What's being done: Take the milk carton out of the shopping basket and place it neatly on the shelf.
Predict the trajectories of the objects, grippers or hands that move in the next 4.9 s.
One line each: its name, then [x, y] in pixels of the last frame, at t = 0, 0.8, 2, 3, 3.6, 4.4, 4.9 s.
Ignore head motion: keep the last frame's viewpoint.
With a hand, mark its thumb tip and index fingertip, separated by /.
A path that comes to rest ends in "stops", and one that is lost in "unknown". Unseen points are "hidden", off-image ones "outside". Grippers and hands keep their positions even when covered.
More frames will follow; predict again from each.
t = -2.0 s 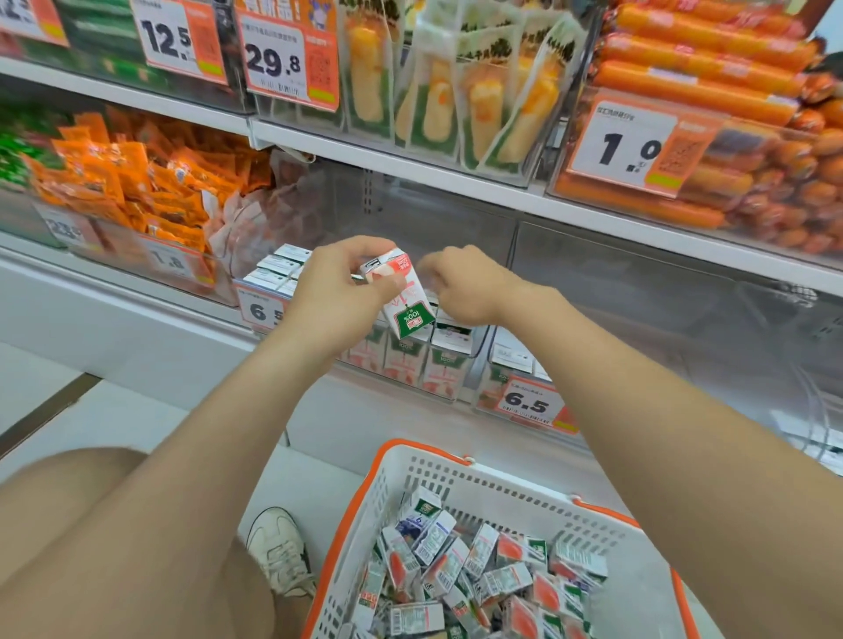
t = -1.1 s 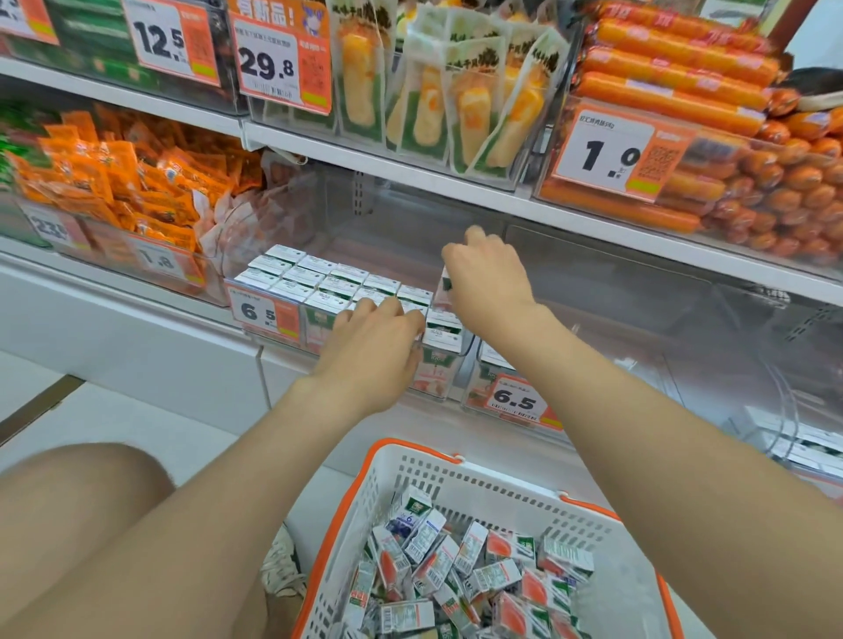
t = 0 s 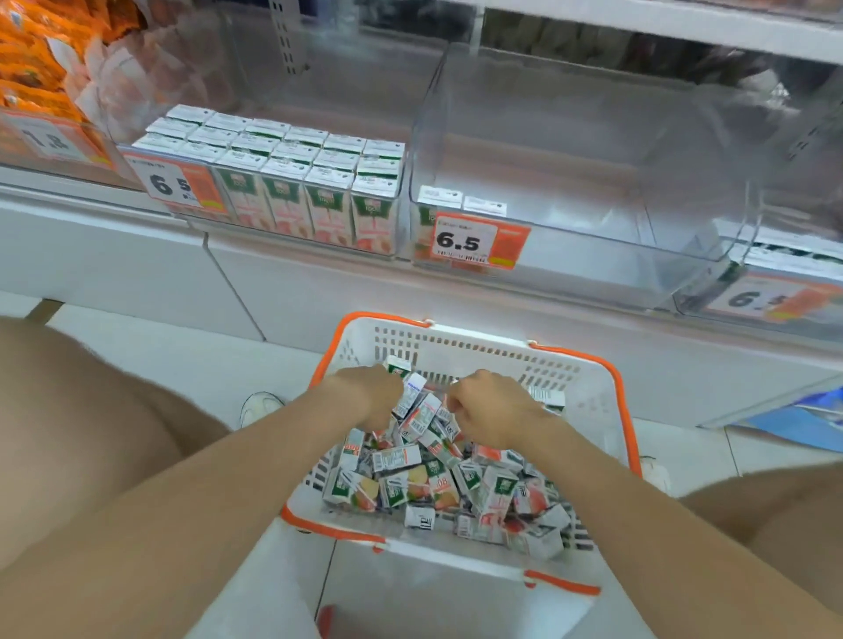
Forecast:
orange drink carton: hidden hidden [581, 173] hidden [528, 234] stops
purple grape drink carton: [395, 369] hidden [455, 263] [542, 226] outside outside outside
left hand: [377, 416]/[378, 410] [376, 381]/[400, 357] [467, 237]/[467, 207] [544, 185]/[529, 144] outside [817, 286]/[831, 272] [721, 297]/[748, 296]
right hand: [470, 406]/[460, 412] [462, 428]/[464, 404] [563, 171]/[588, 118] [577, 193]/[551, 165] outside outside [772, 353]/[739, 367]

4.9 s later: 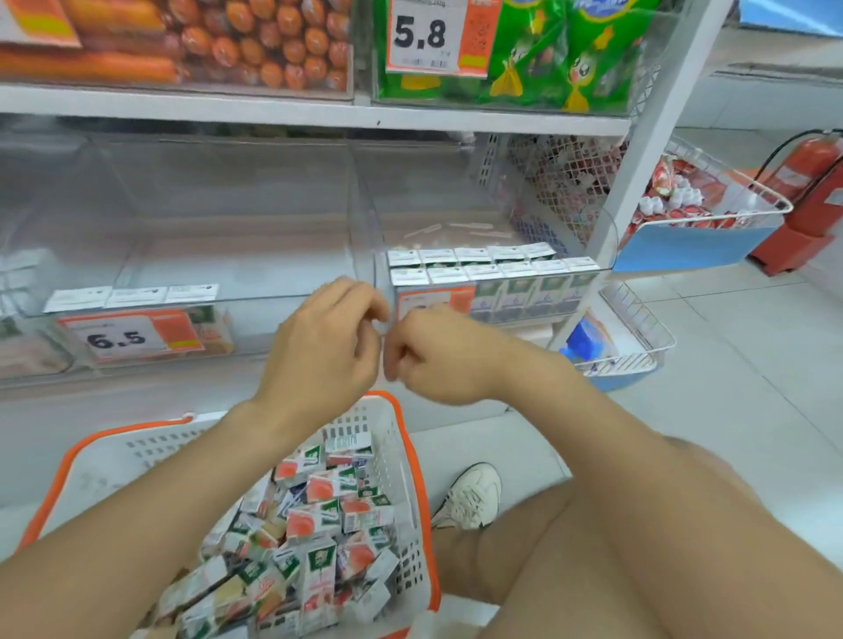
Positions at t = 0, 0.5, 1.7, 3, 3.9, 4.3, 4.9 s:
pink peach drink carton: [314, 520] [314, 520] [278, 525] outside outside outside outside
pink peach drink carton: [366, 511] hidden [334, 511] [73, 396] outside outside outside
left hand: [358, 325]/[376, 319] [269, 513]/[280, 518] [280, 542]/[269, 514] outside/[13, 359] outside outside outside
right hand: [408, 361]/[401, 379] [373, 510]/[363, 523] [344, 530]/[347, 499] [84, 420]/[62, 350] outside outside outside

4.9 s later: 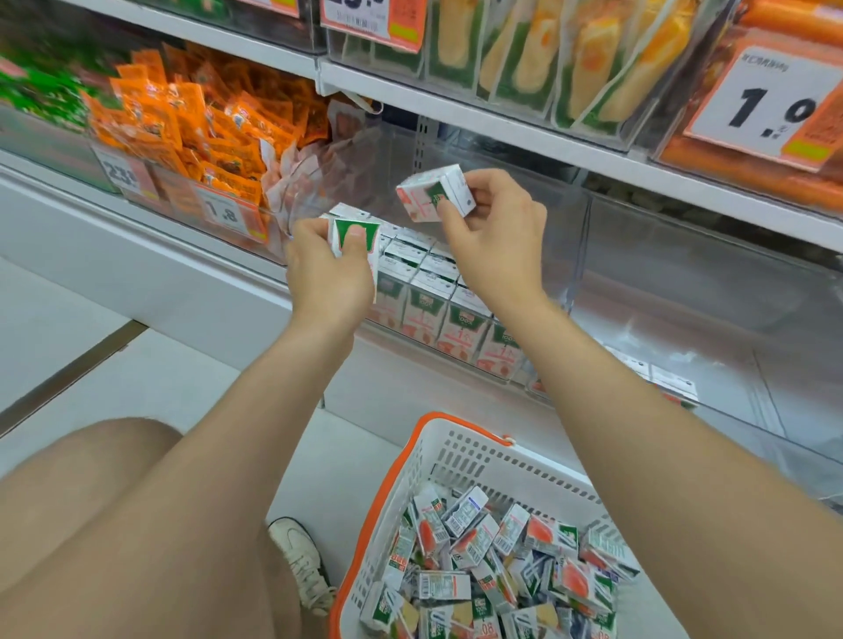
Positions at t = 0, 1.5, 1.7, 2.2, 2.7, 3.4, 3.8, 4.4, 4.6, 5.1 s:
pink peach drink carton: [354, 250] [413, 187] [393, 203] [395, 218] stops
pink peach drink carton: [435, 194] [362, 204] stops
purple grape drink carton: [466, 511] [466, 511] [466, 511] [466, 511] [466, 511] [466, 511] [471, 515] [451, 526] [469, 535] [492, 491]
pink peach drink carton: [476, 541] [476, 541] [476, 541] [476, 541] [476, 541] [476, 541] [475, 539] [503, 538] [533, 534] [555, 514]
left hand: [351, 218]/[344, 222] [403, 268]/[377, 248] [405, 272]/[375, 253] [412, 278]/[389, 260] [450, 526]/[451, 510] [436, 526]/[469, 486] [461, 516]/[478, 486] [454, 515]/[458, 491] [482, 515]/[491, 502] [515, 467]/[527, 459]
right hand: [447, 203]/[455, 187] [419, 183]/[427, 171] [388, 198]/[400, 195] [428, 219]/[418, 203] [512, 517]/[505, 534] [499, 542]/[499, 529] [473, 559]/[494, 503] [499, 546]/[504, 519] [526, 521]/[564, 543] [538, 501]/[567, 477]

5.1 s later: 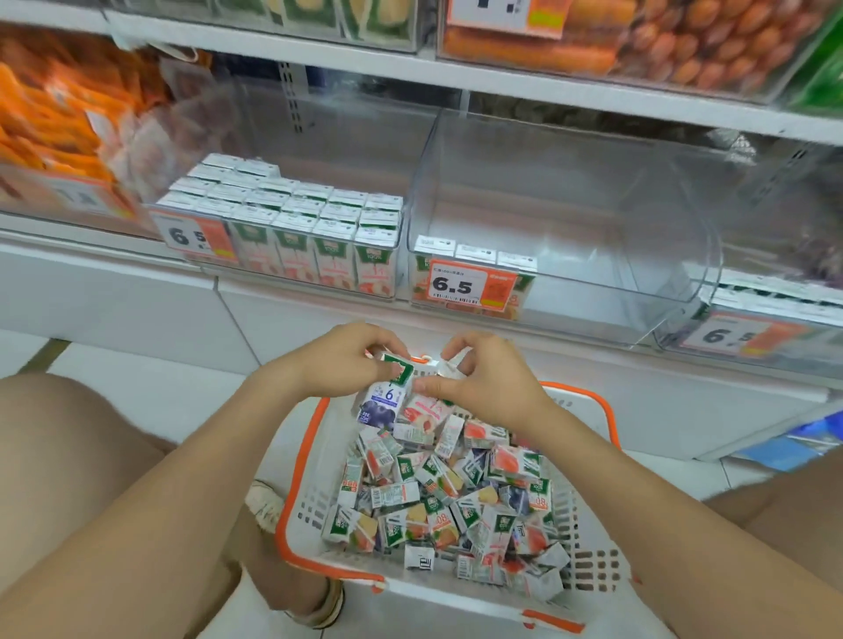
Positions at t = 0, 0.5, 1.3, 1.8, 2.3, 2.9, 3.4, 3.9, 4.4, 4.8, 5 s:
purple grape drink carton: [386, 391] [255, 203] [258, 194] [375, 235] [543, 252] outside outside outside outside stops
pink peach drink carton: [432, 393] [320, 195] [287, 169] stops
left hand: [400, 366]/[411, 358] [249, 170]/[253, 152] [247, 162]/[256, 184] [370, 194]/[359, 198] [533, 222]/[543, 215] [789, 301]/[793, 281] [836, 326]/[817, 311] [820, 320]/[832, 303] [590, 426]/[594, 431] [492, 486]/[495, 485] [503, 519]/[499, 507]
right hand: [411, 384]/[444, 362] [325, 180]/[358, 172] [301, 167]/[303, 184] [395, 207]/[386, 188] [554, 213]/[549, 217] outside outside outside [653, 437]/[647, 445] [579, 514]/[590, 521] [550, 564]/[572, 559]

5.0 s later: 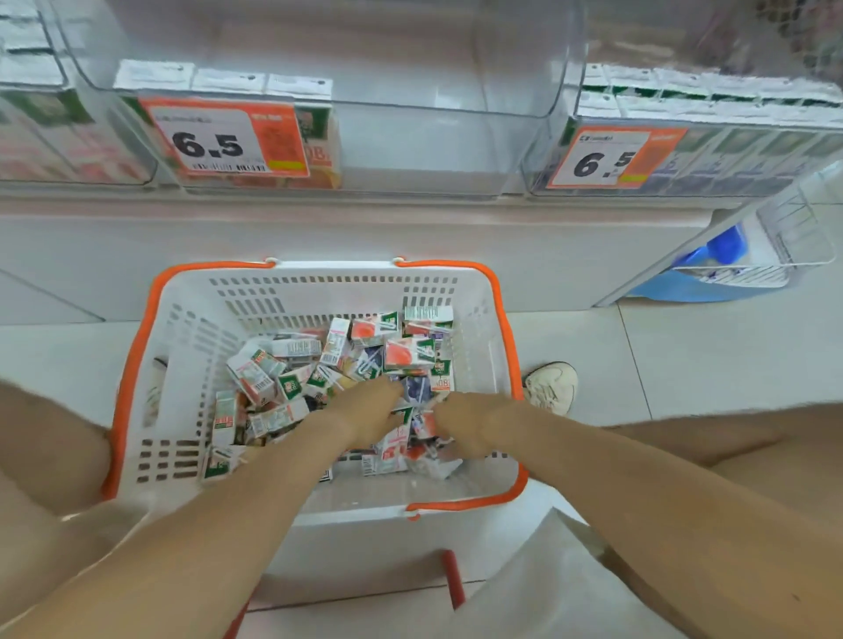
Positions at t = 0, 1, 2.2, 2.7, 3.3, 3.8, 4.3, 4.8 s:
pink peach drink carton: [394, 435] [335, 388] outside outside outside outside outside outside
pink peach drink carton: [425, 422] [402, 381] outside outside outside outside stops
left hand: [398, 416]/[395, 404] [350, 348]/[364, 330] outside outside outside outside outside [171, 328]/[168, 319]
right hand: [443, 450]/[463, 440] [374, 336]/[402, 332] outside outside outside outside outside [166, 278]/[188, 293]

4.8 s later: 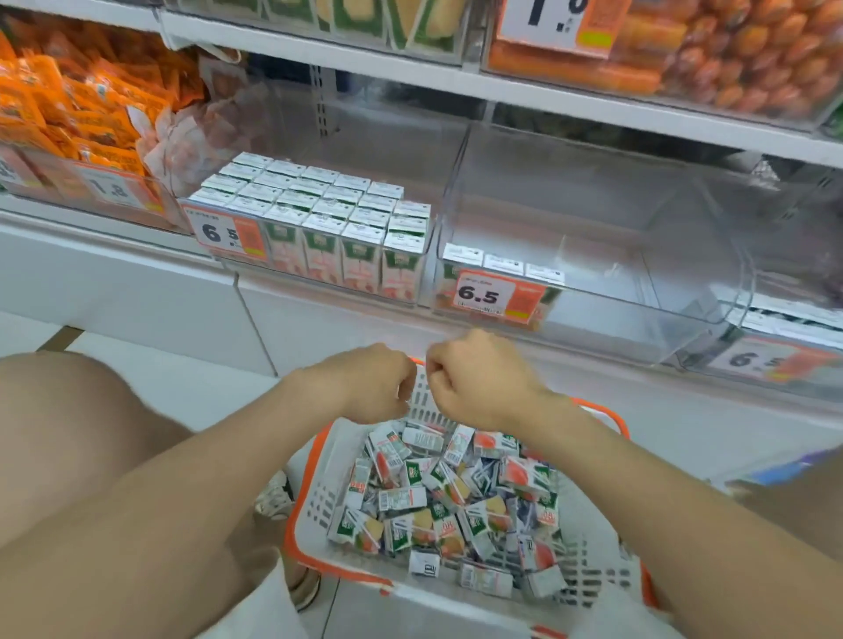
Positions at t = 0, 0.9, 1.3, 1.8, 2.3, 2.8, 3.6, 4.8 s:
orange drink carton: [402, 498] [407, 494] [408, 493] [443, 427] [493, 348] [541, 270] [609, 251] [608, 316]
orange drink carton: [483, 516] [483, 516] [478, 513] [507, 432] [580, 349] [608, 288] [600, 313] [600, 313]
left hand: [405, 403]/[403, 396] [402, 503]/[409, 491] [391, 502]/[399, 487] [435, 421]/[445, 398] [498, 350]/[494, 321] [538, 259]/[543, 234] [581, 235]/[586, 236] [524, 441]/[512, 444]
right hand: [441, 372]/[441, 384] [508, 515]/[483, 495] [501, 524]/[476, 493] [510, 413]/[493, 434] [546, 336]/[555, 309] [594, 280]/[587, 269] [639, 223]/[624, 229] [581, 430]/[596, 441]

